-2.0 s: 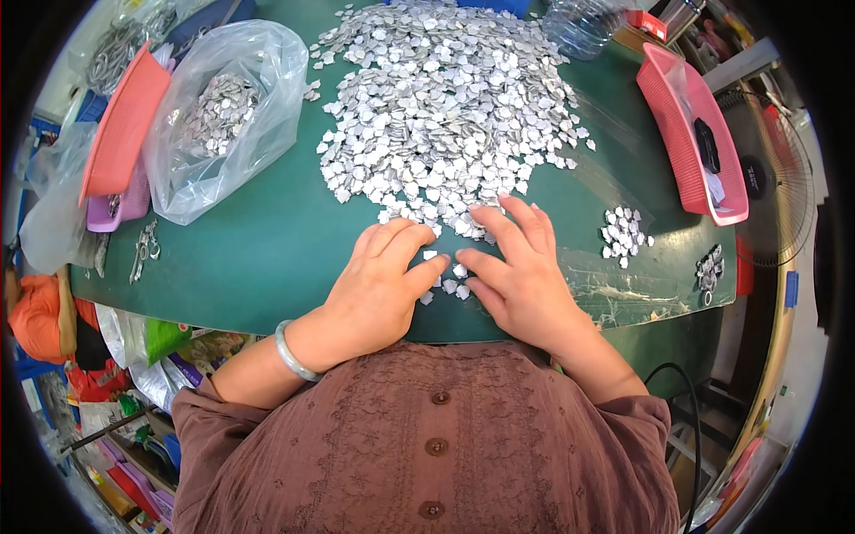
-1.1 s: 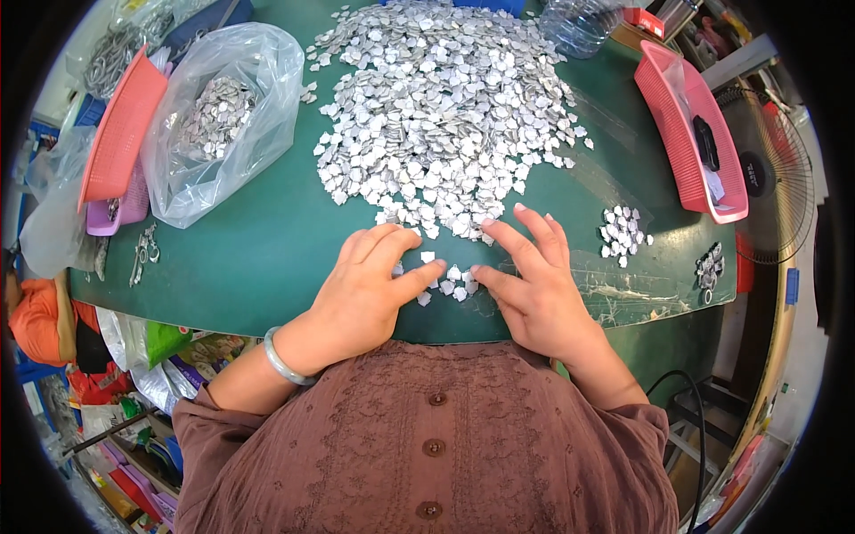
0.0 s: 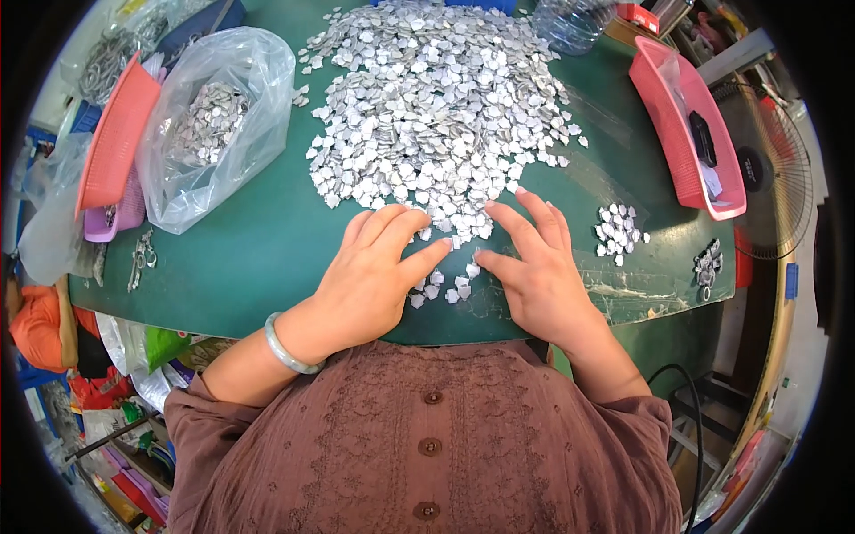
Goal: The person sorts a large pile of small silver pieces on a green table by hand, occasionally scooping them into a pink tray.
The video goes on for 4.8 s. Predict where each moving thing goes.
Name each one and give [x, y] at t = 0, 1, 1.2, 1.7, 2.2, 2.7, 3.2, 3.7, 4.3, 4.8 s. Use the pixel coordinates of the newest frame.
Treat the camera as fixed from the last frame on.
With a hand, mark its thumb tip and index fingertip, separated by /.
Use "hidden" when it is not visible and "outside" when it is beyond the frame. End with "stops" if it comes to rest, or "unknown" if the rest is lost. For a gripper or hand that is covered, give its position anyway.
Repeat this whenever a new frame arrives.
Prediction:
left hand: [404, 272]/[439, 255] [405, 274]/[431, 260] [403, 275]/[431, 263] [398, 280]/[436, 267] [408, 260]/[453, 239] [410, 271]/[449, 254] [402, 271]/[435, 257] [395, 262]/[432, 244] [409, 260]/[453, 244] [322, 258]/[361, 228]
right hand: [508, 273]/[483, 257] [500, 266]/[470, 248] [504, 265]/[475, 244] [518, 265]/[489, 250] [524, 256]/[498, 236] [528, 256]/[504, 238] [517, 255]/[491, 242] [516, 255]/[481, 239] [523, 255]/[491, 239] [527, 242]/[495, 221]

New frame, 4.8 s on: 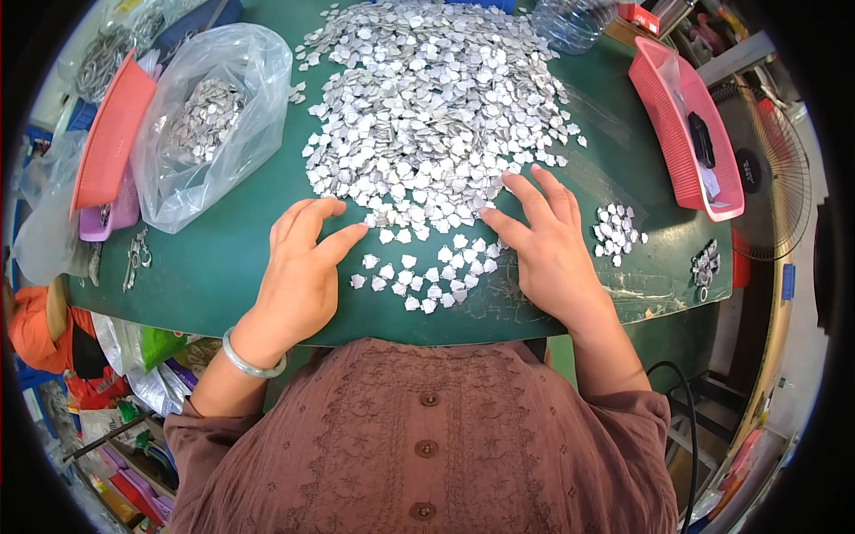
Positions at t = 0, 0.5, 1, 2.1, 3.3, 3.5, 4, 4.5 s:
bunch of small silver pieces: [436, 275] [436, 273] [438, 272] [430, 273] [424, 278] [419, 280] [420, 277] [425, 276]
left hand: [318, 258]/[358, 228] [317, 277]/[355, 251] [321, 284]/[357, 260] [319, 278]/[356, 250] [348, 250]/[384, 232] [344, 260]/[380, 241] [348, 257]/[382, 237] [363, 259]/[404, 239]
right hand: [525, 242]/[493, 221] [532, 247]/[501, 229] [527, 256]/[503, 246] [494, 252]/[492, 245] [481, 239]/[446, 215] [467, 248]/[429, 225] [471, 252]/[438, 231] [470, 249]/[440, 231]

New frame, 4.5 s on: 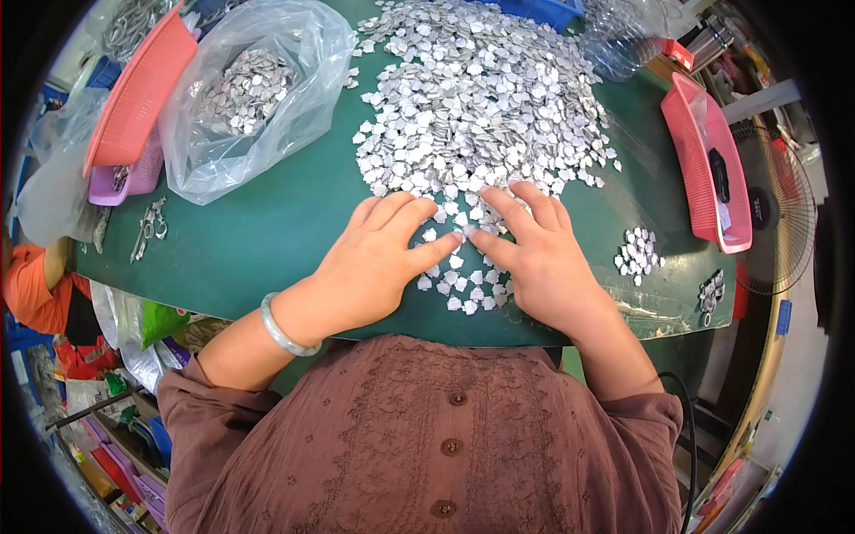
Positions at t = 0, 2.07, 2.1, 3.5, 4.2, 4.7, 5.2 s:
bunch of small silver pieces: [465, 278] [465, 272] [467, 272] [481, 270] [472, 271] stops
left hand: [404, 255]/[448, 239] [361, 282]/[397, 261] [365, 285]/[402, 263] [417, 303]/[438, 288] [419, 305]/[430, 288] [401, 320]/[416, 290] [379, 308]/[391, 277]
right hand: [510, 256]/[483, 235] [561, 284]/[543, 257] [564, 287]/[548, 258] [613, 256]/[613, 248] [511, 313]/[508, 304] [518, 309]/[519, 295] [545, 316]/[546, 275]

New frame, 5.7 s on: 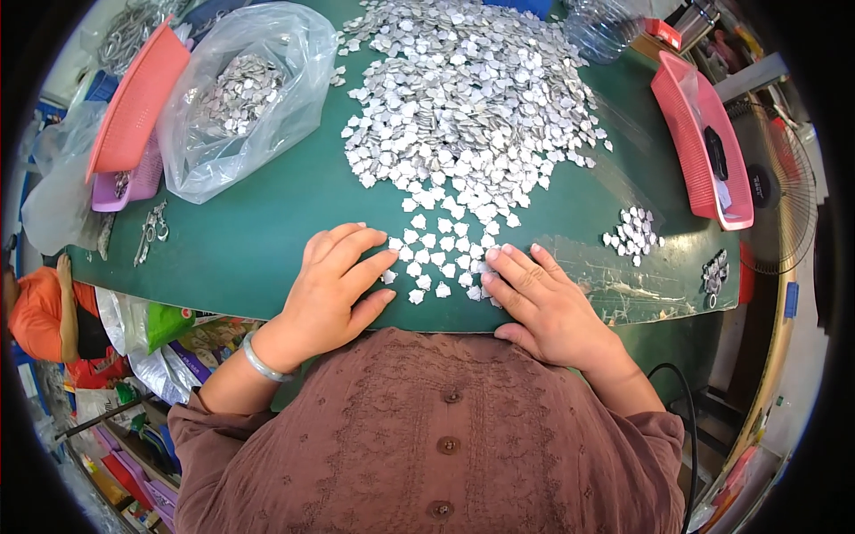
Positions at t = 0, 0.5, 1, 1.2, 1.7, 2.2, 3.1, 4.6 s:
bunch of small silver pieces: [444, 256] [427, 256] [424, 255] [431, 258] [431, 266] [429, 267] [428, 270] [434, 264]
left hand: [381, 295]/[393, 255] [402, 289]/[409, 234] [389, 260]/[400, 218] [388, 258]/[403, 221] [382, 222]/[407, 198] [391, 218]/[417, 198] [361, 219]/[396, 200] [368, 208]/[402, 191]
right hand: [497, 333]/[488, 278] [447, 289]/[437, 225] [455, 282]/[443, 237] [462, 252]/[455, 216] [456, 238]/[449, 205] [448, 245]/[440, 214] [455, 232]/[442, 195] [492, 241]/[460, 223]

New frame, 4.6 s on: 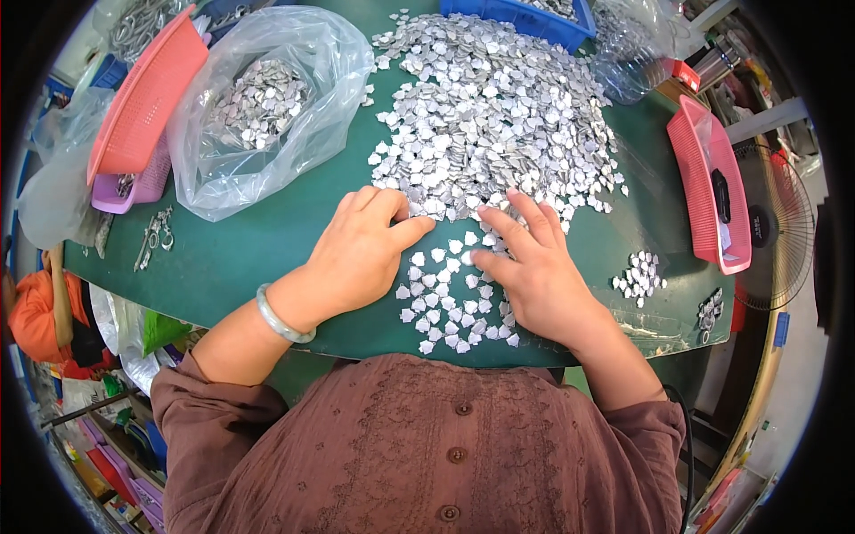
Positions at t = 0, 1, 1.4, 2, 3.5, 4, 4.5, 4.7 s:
bunch of small silver pieces: [454, 299] [454, 300] [449, 303] [448, 304] [454, 295] [436, 299] stops
left hand: [392, 238]/[428, 225] [390, 245]/[427, 234] [380, 265]/[413, 251] [362, 268]/[391, 259] [358, 259]/[391, 249] [344, 250]/[376, 236] [348, 231]/[384, 216] [345, 240]/[377, 228]
right hand: [510, 279]/[481, 259] [489, 240]/[459, 216] [472, 246]/[445, 228] [451, 233]/[450, 229] [604, 240]/[599, 230] [456, 264]/[425, 246] [458, 243]/[425, 219] [458, 236]/[426, 212]

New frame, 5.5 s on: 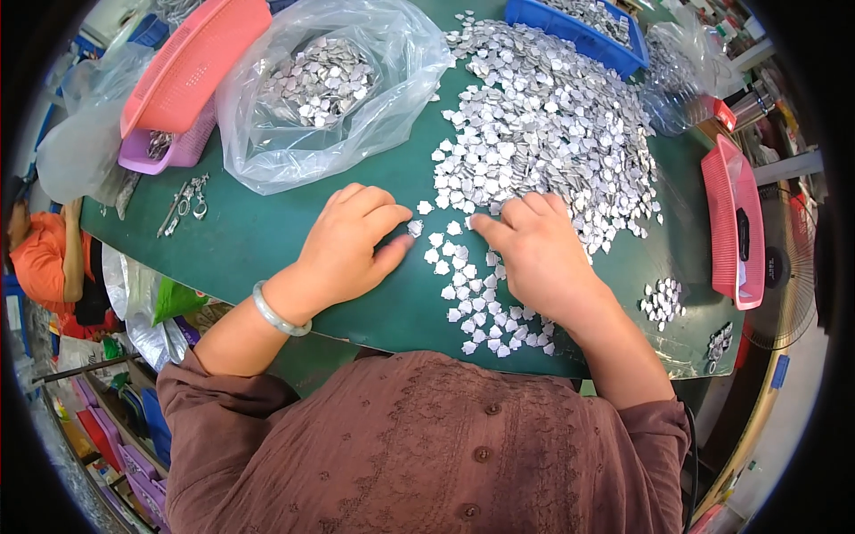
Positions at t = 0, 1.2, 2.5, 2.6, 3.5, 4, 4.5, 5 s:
small silver leaf-shaped piece: [415, 228] [392, 232] [416, 233] [415, 244] stops
left hand: [398, 235]/[406, 220] [386, 236]/[384, 225] [392, 258]/[412, 232] [393, 259]/[413, 235] [395, 231]/[429, 216] [395, 212]/[430, 194] [392, 211]/[426, 198] [389, 208]/[426, 190]
right hand: [510, 247]/[481, 224] [491, 239]/[499, 232] [499, 258]/[469, 225] [502, 252]/[473, 221] [496, 244]/[465, 212] [493, 242]/[464, 207] [487, 232]/[459, 191] [496, 241]/[469, 205]

